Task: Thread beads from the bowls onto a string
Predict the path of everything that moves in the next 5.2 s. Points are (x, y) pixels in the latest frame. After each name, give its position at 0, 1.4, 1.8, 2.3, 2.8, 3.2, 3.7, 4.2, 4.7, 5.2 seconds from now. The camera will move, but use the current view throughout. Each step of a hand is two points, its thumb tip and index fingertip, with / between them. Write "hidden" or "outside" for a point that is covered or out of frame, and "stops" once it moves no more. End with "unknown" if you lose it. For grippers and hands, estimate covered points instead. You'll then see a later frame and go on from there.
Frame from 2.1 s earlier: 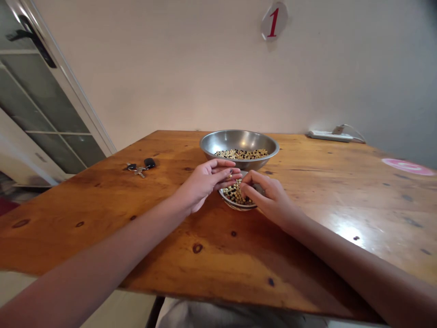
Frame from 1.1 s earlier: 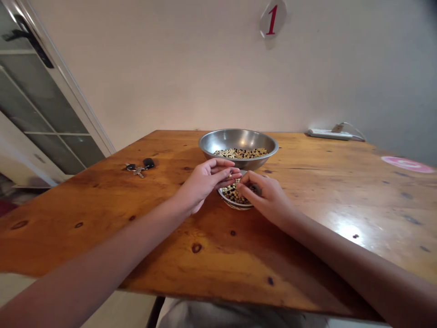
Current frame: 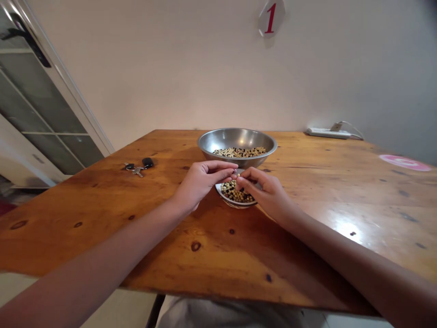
thin string with beads: (234, 173) (227, 168) (230, 172) (230, 173) (230, 172) (230, 172) (229, 170) (226, 168) (232, 172) (226, 167)
left hand: (237, 170)/(237, 167) (228, 164)/(230, 160) (233, 170)/(236, 165) (234, 171)/(236, 166) (233, 169)/(235, 165) (234, 171)/(236, 167) (232, 167)/(235, 161) (227, 166)/(232, 162) (232, 170)/(234, 169) (227, 163)/(230, 163)
right hand: (237, 179)/(239, 189) (239, 180)/(245, 191) (243, 183)/(248, 194) (242, 184)/(247, 194) (244, 182)/(247, 193) (243, 183)/(248, 194) (235, 183)/(238, 194) (238, 178)/(239, 186) (238, 179)/(237, 180) (240, 180)/(240, 184)

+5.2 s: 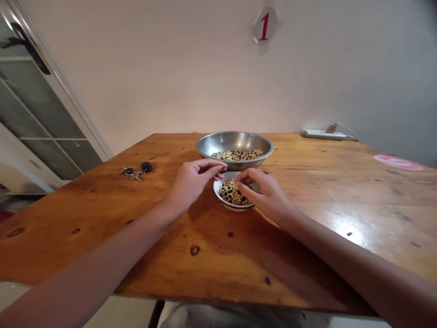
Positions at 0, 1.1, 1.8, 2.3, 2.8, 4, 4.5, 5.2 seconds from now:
left hand: (225, 167)/(228, 167) (224, 169)/(228, 164) (221, 169)/(222, 160) (223, 170)/(220, 159) (224, 171)/(220, 160) (221, 166)/(218, 164) (228, 170)/(230, 167) (230, 172)/(231, 172)
right hand: (238, 183)/(238, 187) (237, 181)/(239, 197) (237, 183)/(240, 200) (233, 190)/(239, 206) (232, 189)/(237, 204) (229, 191)/(231, 202) (233, 187)/(230, 193) (234, 185)/(230, 182)

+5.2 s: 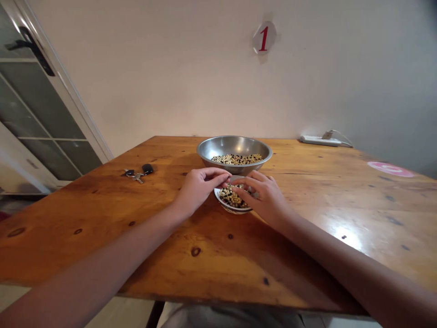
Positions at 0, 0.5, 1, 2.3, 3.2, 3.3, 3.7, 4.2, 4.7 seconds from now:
thin string with beads: (229, 179) (230, 176) (226, 174) (234, 190) (233, 189) (232, 188) (232, 186) (235, 180) (233, 181)
left hand: (231, 176)/(231, 176) (230, 176)/(231, 177) (226, 173)/(227, 173) (232, 192)/(238, 172) (232, 192)/(244, 168) (232, 189)/(242, 165) (230, 188)/(248, 164) (234, 179)/(235, 178) (233, 180)/(234, 180)
right hand: (234, 188)/(231, 186) (235, 190)/(234, 191) (243, 184)/(236, 182) (236, 192)/(250, 209) (235, 192)/(236, 203) (235, 191)/(233, 200) (236, 189)/(233, 196) (239, 186)/(234, 188) (237, 188)/(233, 190)

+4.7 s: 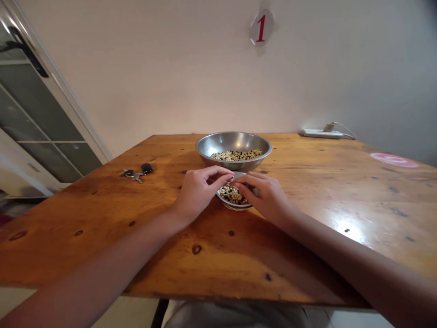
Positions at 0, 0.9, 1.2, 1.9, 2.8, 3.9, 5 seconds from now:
thin string with beads: (232, 178) (235, 183) (231, 177) (224, 170) (234, 185) (235, 187) (226, 175)
left hand: (232, 176)/(233, 176) (234, 182)/(236, 184) (232, 177)/(232, 179) (226, 171)/(225, 173) (232, 190)/(238, 169) (234, 192)/(238, 174) (228, 175)/(233, 165)
right hand: (236, 185)/(233, 187) (238, 188)/(237, 193) (238, 186)/(236, 190) (240, 183)/(235, 183) (239, 193)/(241, 201) (236, 191)/(236, 198) (239, 189)/(245, 202)

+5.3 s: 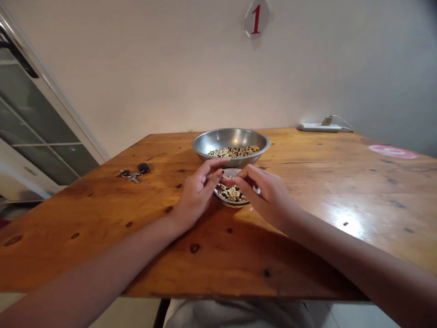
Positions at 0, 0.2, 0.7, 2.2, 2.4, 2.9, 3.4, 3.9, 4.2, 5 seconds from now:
thin string with beads: (223, 173) (225, 175) (230, 179) (233, 177) (233, 178) (233, 179) (233, 179) (235, 179) (234, 177) (228, 174)
left hand: (225, 172)/(229, 161) (226, 173)/(229, 159) (230, 178)/(234, 162) (232, 182)/(231, 178) (230, 182)/(229, 179) (230, 182)/(230, 179) (230, 181)/(231, 179) (231, 182)/(234, 178) (229, 180)/(231, 177) (225, 177)/(226, 174)
right hand: (234, 181)/(241, 192) (230, 181)/(233, 187) (233, 181)/(229, 186) (234, 177)/(231, 185) (234, 178)/(233, 185) (235, 178)/(231, 183) (235, 179)/(233, 186) (236, 177)/(240, 192) (236, 176)/(239, 189) (238, 184)/(245, 196)

